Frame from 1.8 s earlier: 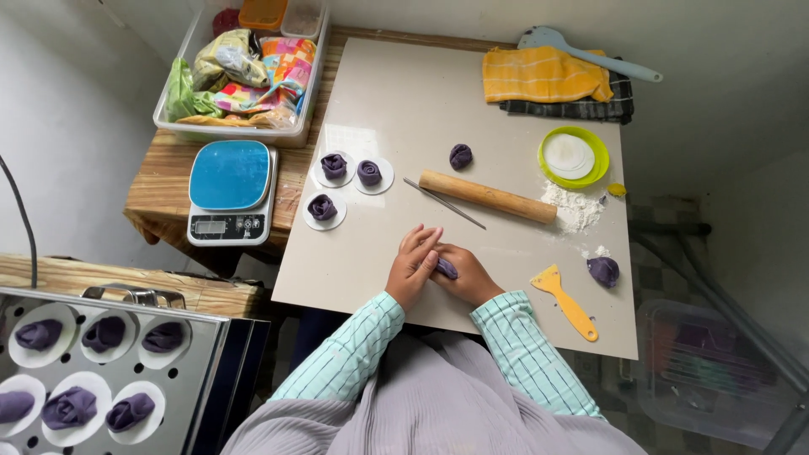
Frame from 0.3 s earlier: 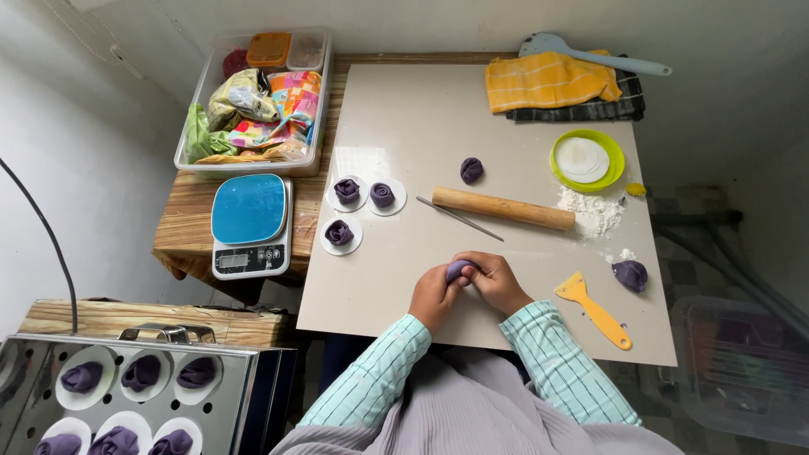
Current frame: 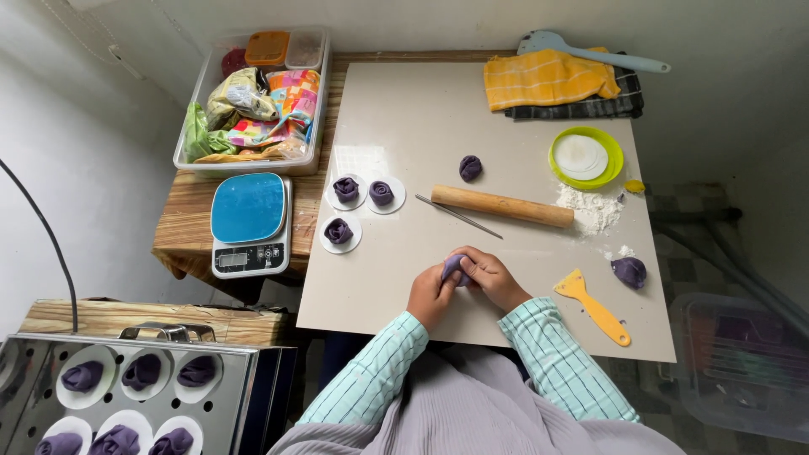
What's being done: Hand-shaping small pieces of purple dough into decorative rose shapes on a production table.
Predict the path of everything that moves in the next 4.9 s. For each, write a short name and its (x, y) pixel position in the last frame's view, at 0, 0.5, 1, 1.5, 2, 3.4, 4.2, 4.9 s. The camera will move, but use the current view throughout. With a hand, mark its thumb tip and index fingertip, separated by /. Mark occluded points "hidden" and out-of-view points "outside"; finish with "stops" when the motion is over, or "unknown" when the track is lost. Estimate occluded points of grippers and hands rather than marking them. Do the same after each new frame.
right hand: (463, 257)/(448, 262) (457, 266)/(448, 260) (464, 270)/(442, 258) (461, 261)/(449, 259) (463, 276)/(438, 262) (458, 276)/(444, 263) (449, 284)/(443, 260) (461, 264)/(446, 257)

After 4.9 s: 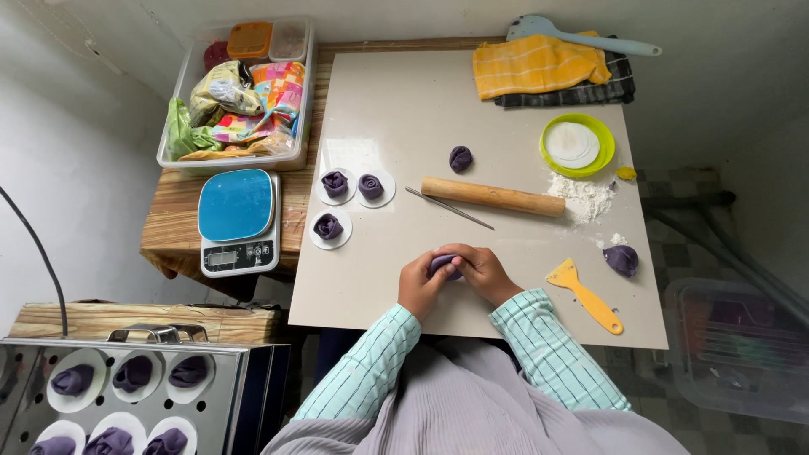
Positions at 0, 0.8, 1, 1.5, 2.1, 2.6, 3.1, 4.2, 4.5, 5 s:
left hand: (455, 266)/(449, 259) (461, 279)/(450, 275) (461, 273)/(452, 273) (451, 269)/(453, 270) (460, 269)/(454, 262) (450, 274)/(447, 271) (438, 257)/(453, 254) (414, 252)/(421, 252) (412, 266)/(408, 252) (399, 265)/(389, 248)
right hand: (451, 257)/(436, 250) (452, 254)/(441, 258) (459, 254)/(444, 256) (446, 257)/(439, 251) (450, 251)/(448, 251) (447, 267)/(441, 256) (469, 237)/(460, 243) (447, 252)/(445, 250) (426, 286)/(421, 264) (442, 263)/(442, 252)

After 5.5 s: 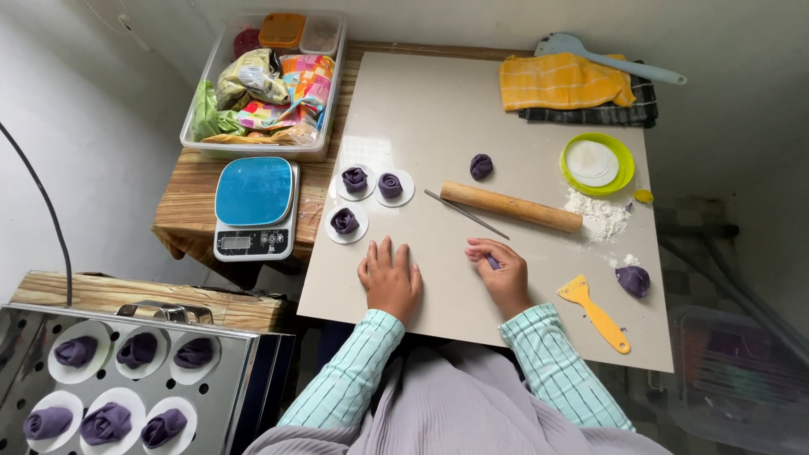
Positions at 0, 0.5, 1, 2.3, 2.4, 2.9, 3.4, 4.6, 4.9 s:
right hand: (479, 257)/(469, 252) (477, 254)/(492, 284) (462, 261)/(470, 243) (477, 250)/(487, 237) (471, 253)/(486, 239) (476, 247)/(485, 251) (471, 249)/(474, 247) stops

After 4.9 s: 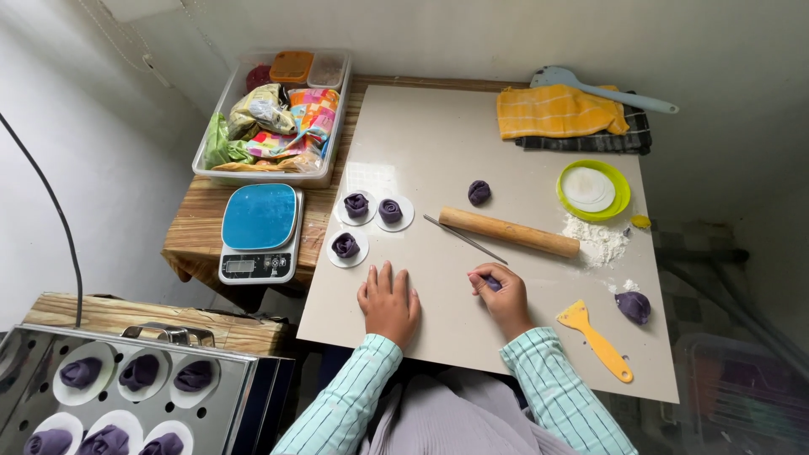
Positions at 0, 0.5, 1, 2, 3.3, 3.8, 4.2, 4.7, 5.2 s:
right hand: (469, 274)/(471, 277) (469, 278)/(486, 268) (481, 268)/(477, 280) (489, 261)/(489, 294) (466, 284)/(483, 272) (482, 263)/(481, 277) (463, 285)/(470, 265) (468, 277)/(474, 274) (471, 274)/(472, 262)

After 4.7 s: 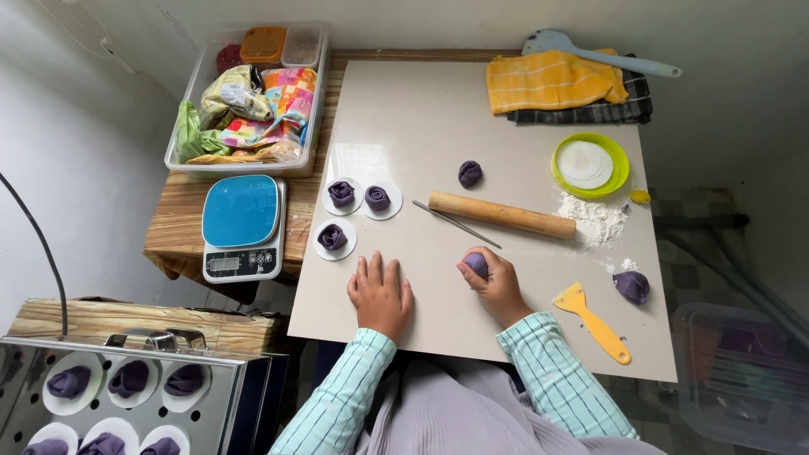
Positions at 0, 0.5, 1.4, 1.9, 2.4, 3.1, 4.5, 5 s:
small piece of purple dough: (475, 264) (477, 261) (477, 263) (477, 269) (490, 275) (473, 256) stops
right hand: (460, 264)/(466, 261) (462, 262)/(463, 249) (462, 262)/(465, 252) (457, 270)/(458, 265) (461, 266)/(482, 289) (467, 261)/(465, 242) stops

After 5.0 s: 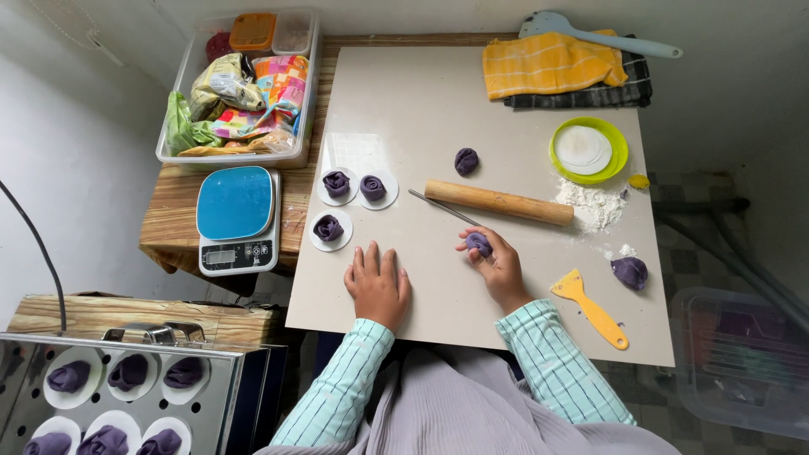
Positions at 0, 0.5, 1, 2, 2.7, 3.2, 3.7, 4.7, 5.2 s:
small piece of purple dough: (478, 244) (479, 240) (482, 248) (477, 252) (482, 250) (498, 247) (492, 244) (479, 243) (483, 240)
right hand: (470, 249)/(468, 232) (471, 248)/(474, 223) (476, 247)/(470, 240) (482, 241)/(471, 240) (476, 243)/(469, 243) (476, 242)/(489, 232) (478, 241)/(475, 227) (480, 242)/(474, 226) (492, 241)/(481, 219)

